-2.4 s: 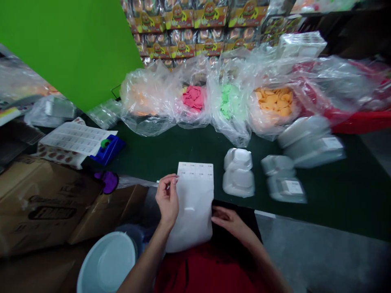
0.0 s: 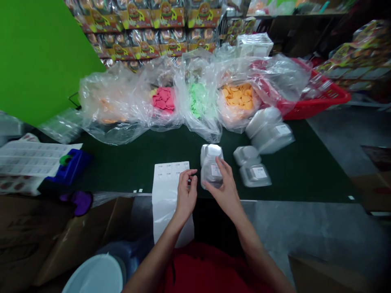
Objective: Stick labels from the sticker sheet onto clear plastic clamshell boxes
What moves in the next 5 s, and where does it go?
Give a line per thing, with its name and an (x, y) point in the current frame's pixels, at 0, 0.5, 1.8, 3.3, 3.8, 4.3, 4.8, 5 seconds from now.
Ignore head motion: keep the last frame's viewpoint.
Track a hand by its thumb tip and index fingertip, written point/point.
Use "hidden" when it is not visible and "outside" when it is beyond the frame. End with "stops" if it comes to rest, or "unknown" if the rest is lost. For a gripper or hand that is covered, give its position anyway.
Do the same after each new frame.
white sticker sheet: (170, 203) (170, 203) (177, 219) (172, 206) stops
clear clamshell box: (212, 164) (250, 164) stops
clear clamshell box: hidden (212, 167) (212, 167) (212, 167) (212, 167) (211, 166) (216, 163) (227, 158)
small white label: (216, 170) (258, 170) stops
small white label: hidden hidden hidden (217, 172) (219, 172) (213, 172) (227, 170) (237, 167)
left hand: (194, 176)/(197, 172) (187, 177)/(186, 169) (187, 201)/(193, 198) (215, 167)/(206, 150) (215, 168)/(207, 151) (194, 175)/(196, 171) (192, 177)/(194, 174) (194, 173)/(197, 171)
right hand: (205, 180)/(215, 157) (245, 177)/(254, 158) (195, 207)/(197, 214) (238, 185)/(233, 182) (222, 181)/(215, 175) (203, 178)/(214, 157) (216, 178)/(222, 160) (228, 175)/(233, 157)

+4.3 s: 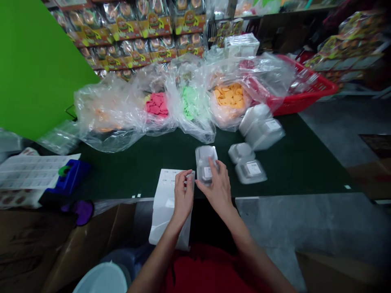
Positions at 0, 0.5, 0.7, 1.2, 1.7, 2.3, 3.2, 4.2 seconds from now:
white sticker sheet: (170, 209) (170, 209) (170, 209) (170, 209) (180, 214) (179, 219) (179, 212) (177, 215)
clear clamshell box: (207, 166) (211, 163) (220, 156) (244, 160) (247, 162) stops
small white label: (208, 172) (220, 169) (229, 165) (251, 166) stops
small white label: hidden hidden hidden hidden hidden hidden (173, 183) (210, 170)
left hand: (189, 176)/(192, 172) (188, 177)/(190, 174) (189, 174)/(192, 171) (177, 180)/(178, 176) (179, 202)/(183, 192) (178, 197)/(182, 197) (167, 187)/(170, 187) (205, 165)/(205, 167)
right hand: (198, 178)/(208, 157) (210, 177)/(215, 159) (221, 174)/(226, 156) (244, 173)/(248, 159) (185, 205)/(183, 204) (184, 207)/(181, 209) (190, 199)/(193, 201) (232, 183)/(228, 178)

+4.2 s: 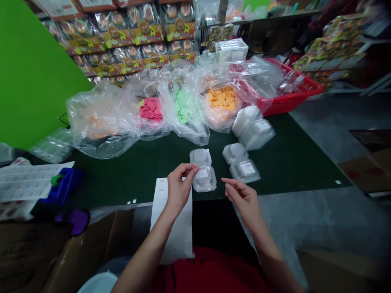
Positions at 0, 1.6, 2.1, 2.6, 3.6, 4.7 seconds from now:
white sticker sheet: (174, 221) (174, 221) (174, 221) (175, 224) (192, 230) (205, 232)
clear clamshell box: (203, 169) (202, 167) (239, 160) (242, 163) stops
small white label: (203, 173) (209, 173) (247, 166) stops
small white label: hidden hidden hidden hidden (185, 196) (203, 176)
left hand: (198, 169)/(198, 171) (179, 184)/(178, 178) (172, 187)/(172, 182) (174, 205)/(178, 192) (180, 194)/(185, 195) (198, 175)/(198, 177)
right hand: (225, 185)/(221, 180) (199, 181)/(206, 159) (241, 174)/(243, 157) (197, 210)/(197, 214) (206, 214)/(204, 215) (231, 187)/(227, 179)

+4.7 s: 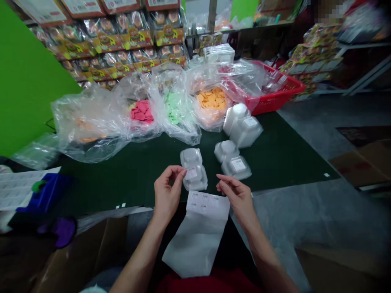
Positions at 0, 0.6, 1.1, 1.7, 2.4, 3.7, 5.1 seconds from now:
clear clamshell box: (193, 168) (193, 168) (193, 169) (192, 169) (193, 167) (223, 174) (233, 159)
small white label: (191, 173) (194, 172) (193, 173) (192, 174) (199, 171) (234, 185) (238, 163)
left hand: (185, 172)/(186, 175) (190, 169)/(179, 154) (186, 171)/(182, 162) (177, 181)/(182, 175) (181, 174)/(182, 169) (197, 182)/(197, 189) (177, 176)/(174, 170)
right hand: (219, 183)/(217, 176) (205, 176)/(201, 173) (196, 176)/(196, 170) (186, 181)/(196, 159) (192, 179)/(196, 161) (229, 199)/(222, 177) (205, 185)/(205, 171)

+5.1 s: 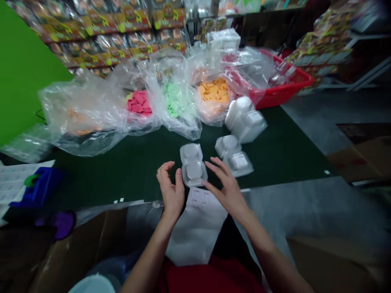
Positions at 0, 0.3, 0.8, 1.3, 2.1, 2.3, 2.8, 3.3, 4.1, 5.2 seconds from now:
white sticker sheet: (197, 227) (203, 226) (205, 227) (199, 227) (202, 238) (199, 235) stops
clear clamshell box: (193, 164) (193, 164) (193, 164) (193, 164) (193, 164) (193, 164) (193, 164) (193, 164) (193, 164) (234, 157)
small white label: hidden hidden hidden hidden (212, 210) (209, 206) (195, 168) (195, 173) (198, 169) (240, 162)
left hand: (177, 173)/(174, 167) (202, 206)/(208, 205) (212, 208)/(219, 201) (211, 207)/(216, 206) (207, 222)/(213, 217) (207, 211)/(204, 193) (190, 163)/(189, 163) (191, 167)/(183, 151) (177, 175)/(179, 171) (187, 220)/(196, 212)
right hand: (206, 183)/(206, 168) (227, 214)/(228, 210) (219, 203)/(214, 204) (216, 207)/(210, 210) (216, 208)/(217, 213) (211, 207)/(216, 213) (220, 172)/(217, 168) (202, 174)/(196, 169) (186, 179)/(195, 156) (228, 242)/(230, 222)

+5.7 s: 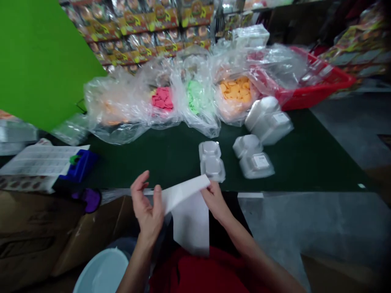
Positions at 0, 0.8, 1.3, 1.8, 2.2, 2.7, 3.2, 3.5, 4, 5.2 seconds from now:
white sticker sheet: (188, 208) (176, 211) (186, 212) (214, 220) stops
small white label: hidden hidden (180, 186) (193, 185) (217, 195) (213, 166) (214, 165) (214, 166) (213, 165) (225, 162)
left hand: (159, 189)/(148, 175) (175, 192)/(177, 187) (181, 190)/(183, 192) (189, 195)/(192, 193) (216, 209)/(219, 202) (207, 162)/(207, 165) (211, 160)/(200, 142) (211, 161)/(204, 146) (199, 165)/(195, 157) (214, 162)/(211, 156)
right hand: (196, 186)/(198, 190) (178, 189)/(179, 188) (191, 196)/(188, 190) (234, 203)/(241, 202) (219, 194)/(223, 197) (236, 170)/(234, 166) (237, 169)/(233, 168) (221, 169)/(216, 164) (210, 168)/(214, 156) (217, 173)/(221, 153)

